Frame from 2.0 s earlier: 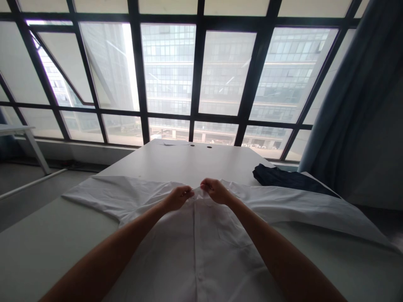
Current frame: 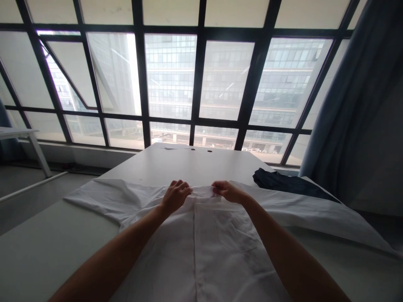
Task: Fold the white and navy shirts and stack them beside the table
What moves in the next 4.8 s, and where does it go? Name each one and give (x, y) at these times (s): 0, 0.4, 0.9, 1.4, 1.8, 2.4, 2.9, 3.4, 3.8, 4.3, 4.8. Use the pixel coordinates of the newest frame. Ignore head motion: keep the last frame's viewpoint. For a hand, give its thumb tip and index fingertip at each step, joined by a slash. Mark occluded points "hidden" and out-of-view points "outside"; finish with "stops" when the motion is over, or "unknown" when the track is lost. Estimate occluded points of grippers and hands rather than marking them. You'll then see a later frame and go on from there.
left hand: (190, 192)/(192, 192) (188, 190)/(190, 193) (187, 188)/(189, 191) (205, 204)/(204, 199) (206, 206)/(205, 211) (199, 203)/(202, 195) (203, 206)/(204, 202) (205, 206)/(202, 206) (205, 204)/(201, 206) (203, 204)/(200, 208) (196, 184)/(195, 182)
right hand: (212, 191)/(211, 193) (214, 196)/(219, 198) (222, 205)/(219, 201) (209, 189)/(210, 194) (207, 195)/(210, 194) (214, 191)/(213, 181) (208, 188)/(207, 184) (208, 187)/(209, 185) (209, 184)/(211, 180) (201, 193)/(210, 194) (212, 192)/(209, 191)

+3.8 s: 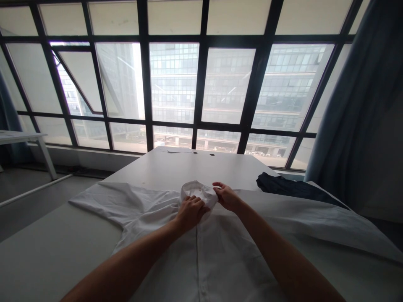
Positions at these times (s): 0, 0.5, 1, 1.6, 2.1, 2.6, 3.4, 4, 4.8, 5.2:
white button-up shirt: (200, 249) (200, 249) (198, 245) (198, 244) (198, 246) (199, 246) (199, 245) (199, 246) (199, 231) (199, 231)
left hand: (208, 208)/(204, 211) (206, 209)/(203, 212) (199, 188)/(198, 186) (196, 185)/(195, 187) (195, 196)/(196, 193) (200, 198)/(193, 195) (181, 184)/(179, 175) (159, 190)/(156, 186) (185, 186)/(183, 187) (187, 181)/(187, 183)
right hand: (212, 188)/(214, 184) (204, 197)/(213, 198) (215, 196)/(212, 195) (222, 191)/(222, 192) (222, 187)/(221, 184) (211, 199)/(209, 190) (218, 192)/(222, 173) (232, 198)/(237, 193) (191, 188)/(193, 184) (198, 192)/(198, 187)

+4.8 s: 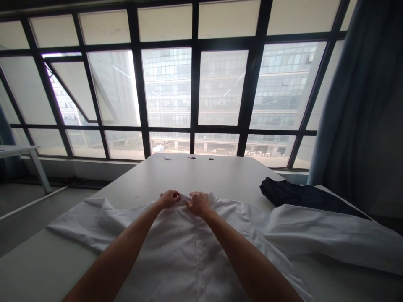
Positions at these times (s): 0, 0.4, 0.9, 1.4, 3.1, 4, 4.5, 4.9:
white button-up shirt: (197, 256) (198, 256) (198, 272) (205, 248) (211, 283) (208, 287) (210, 268) (213, 254)
left hand: (181, 199)/(179, 200) (183, 194)/(183, 196) (177, 223)/(175, 209) (186, 202)/(182, 192) (190, 239)/(194, 230) (157, 216)/(159, 217) (176, 202)/(170, 199) (176, 188)/(172, 190)
right hand: (187, 202)/(190, 197) (196, 205)/(195, 200) (224, 226)/(229, 215) unknown

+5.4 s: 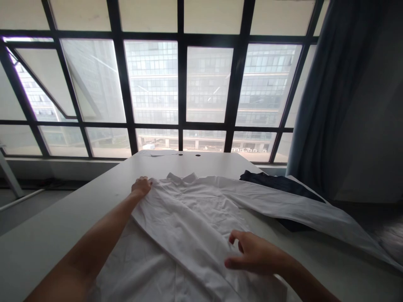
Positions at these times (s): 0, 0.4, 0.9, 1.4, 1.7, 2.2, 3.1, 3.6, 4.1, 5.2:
white button-up shirt: (186, 242) (181, 244) (184, 236) (181, 246) (181, 246) (181, 246) (181, 250) (185, 247) (176, 261) (176, 258)
left hand: (152, 182)/(149, 181) (160, 196)/(157, 190) (160, 186)/(160, 181) (155, 204)/(154, 195) (144, 207)/(144, 198) (139, 206)/(138, 198) (139, 206)/(138, 199) (138, 206)/(138, 198) (134, 191)/(137, 194) (127, 256)/(137, 241)
right hand: (228, 265)/(230, 244) (197, 276)/(191, 246) (191, 277)/(183, 244) (197, 261)/(192, 231) (202, 259)/(196, 236) (246, 204)/(259, 204) (208, 240)/(210, 239) (238, 201)/(241, 199) (210, 211)/(215, 185) (230, 205)/(228, 207)

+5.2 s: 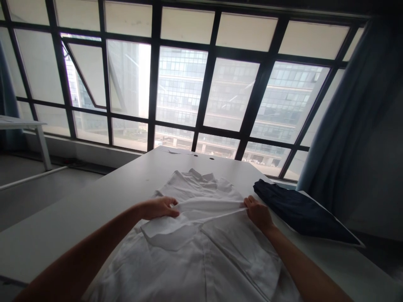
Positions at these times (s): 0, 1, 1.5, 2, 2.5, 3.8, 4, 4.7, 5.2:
white button-up shirt: (201, 237) (199, 230) (199, 227) (200, 225) (197, 224) (199, 219) stops
left hand: (182, 219)/(180, 214) (180, 226)/(182, 213) (185, 219)/(184, 206) (188, 216)/(185, 205) (188, 220)/(183, 206) (184, 211)/(182, 200) stops
right hand: (248, 204)/(245, 206) (236, 197)/(237, 200) (233, 190)/(234, 193) (232, 185)/(234, 184) (224, 184)/(226, 182) (193, 203)/(192, 193) (190, 198)/(190, 188) (188, 194)/(188, 187) (231, 196)/(232, 192)

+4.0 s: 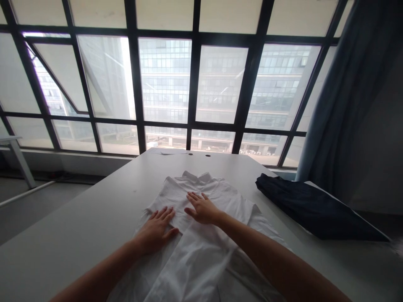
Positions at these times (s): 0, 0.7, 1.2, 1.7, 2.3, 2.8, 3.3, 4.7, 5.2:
white button-up shirt: (198, 237) (198, 237) (198, 237) (198, 237) (198, 237) (198, 237) (198, 237) (201, 223) (208, 227)
left hand: (179, 229)/(177, 212) (179, 229)/(177, 212) (178, 228)/(177, 212) (177, 229)/(176, 211) (185, 245)/(191, 224) (181, 244)/(187, 228) (179, 232)/(183, 228) (145, 229)/(136, 226) (151, 225)/(144, 226)
right hand: (184, 210)/(184, 197) (182, 204)/(182, 194) (232, 199)/(234, 193) (207, 244)/(203, 222) (197, 204)/(196, 195) (216, 201)/(216, 193) (241, 201)/(241, 193) (256, 219)/(261, 215) (262, 228)/(262, 228)

